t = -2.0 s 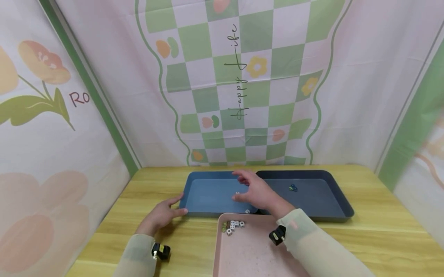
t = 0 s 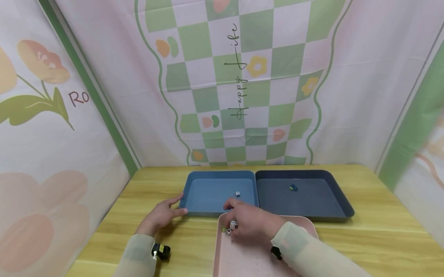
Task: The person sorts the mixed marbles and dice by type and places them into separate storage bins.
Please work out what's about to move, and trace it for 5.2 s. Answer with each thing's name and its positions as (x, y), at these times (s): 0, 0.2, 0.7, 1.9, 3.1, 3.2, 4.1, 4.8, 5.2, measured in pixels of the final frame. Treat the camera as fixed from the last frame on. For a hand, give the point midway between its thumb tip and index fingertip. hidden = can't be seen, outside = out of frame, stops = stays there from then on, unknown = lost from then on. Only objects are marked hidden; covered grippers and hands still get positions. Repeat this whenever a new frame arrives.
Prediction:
small white die: (228, 232) (228, 232) (230, 233) (232, 235) (232, 233) (232, 231) (229, 213) (238, 187) (242, 179)
right hand: (237, 234) (237, 236) (238, 236) (240, 237) (240, 233) (240, 232) (238, 214) (246, 188) (251, 180)

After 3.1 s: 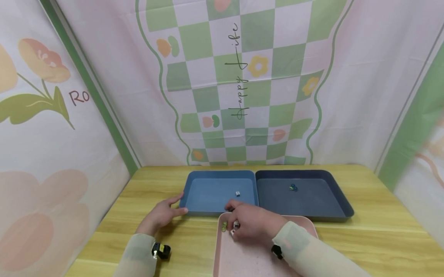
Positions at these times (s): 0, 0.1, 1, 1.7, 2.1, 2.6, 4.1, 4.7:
small white die: (232, 232) (232, 231) (230, 212) (238, 187) (242, 179) (245, 178) (250, 202) (250, 202)
right hand: (240, 233) (240, 231) (238, 214) (246, 188) (251, 180) (253, 177) (255, 173) (252, 175)

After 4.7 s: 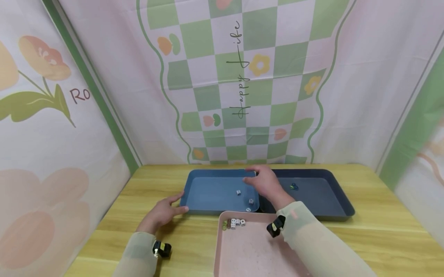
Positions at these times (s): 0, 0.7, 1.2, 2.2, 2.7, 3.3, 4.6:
right hand: (253, 174) (245, 188) (241, 204) (243, 225) (242, 229) (246, 230) (246, 231)

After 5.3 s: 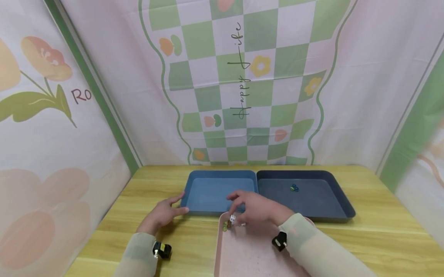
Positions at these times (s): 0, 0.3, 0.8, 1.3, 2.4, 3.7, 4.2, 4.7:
small white die: (233, 219) (235, 199) (242, 185) (245, 182) (251, 197) stops
right hand: (241, 218) (243, 200) (250, 185) (254, 182) (255, 177) (243, 195) (243, 213) (244, 219)

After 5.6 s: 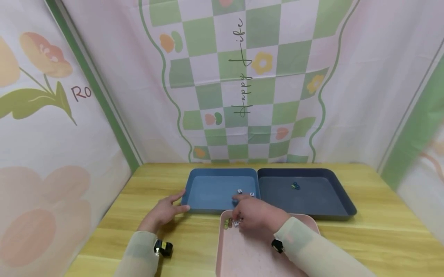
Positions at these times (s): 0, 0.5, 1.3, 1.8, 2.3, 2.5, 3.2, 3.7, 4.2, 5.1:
small white die: (236, 224) (238, 226) (235, 224) (235, 210) (241, 185) (244, 183) (245, 193) stops
right hand: (246, 223) (246, 229) (245, 225) (244, 209) (250, 185) (252, 184) (254, 176) (254, 178) (254, 182) (250, 199)

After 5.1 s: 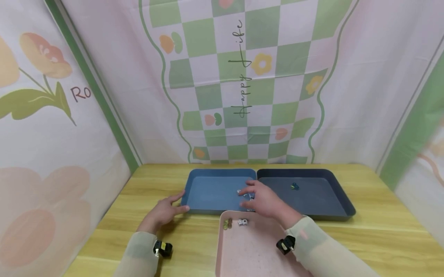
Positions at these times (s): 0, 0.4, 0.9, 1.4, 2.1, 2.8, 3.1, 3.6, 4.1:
small white die: (240, 222) (240, 222) (240, 222) (240, 222) (242, 225) (243, 227) (243, 227) (239, 217) (238, 201)
right hand: (249, 200) (248, 209) (247, 218) (250, 223) (252, 224) (253, 229) (253, 229) (249, 218) (247, 203)

